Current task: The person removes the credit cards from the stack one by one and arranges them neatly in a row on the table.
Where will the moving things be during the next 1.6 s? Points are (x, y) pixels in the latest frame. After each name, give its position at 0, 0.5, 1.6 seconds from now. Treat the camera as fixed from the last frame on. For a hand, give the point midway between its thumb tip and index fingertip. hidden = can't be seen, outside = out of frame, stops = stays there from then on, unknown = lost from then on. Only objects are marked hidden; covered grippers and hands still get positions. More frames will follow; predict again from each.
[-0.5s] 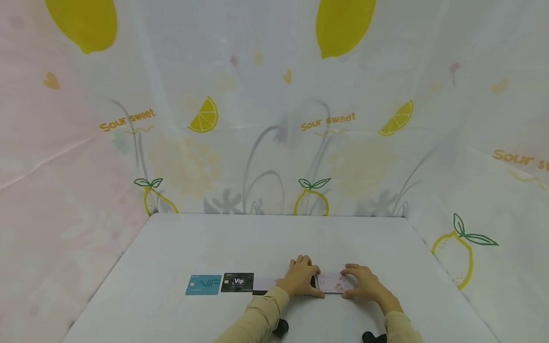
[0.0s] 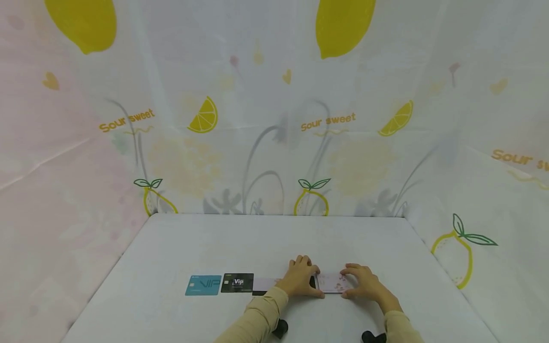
left hand: (317, 287) (318, 287) (303, 271)

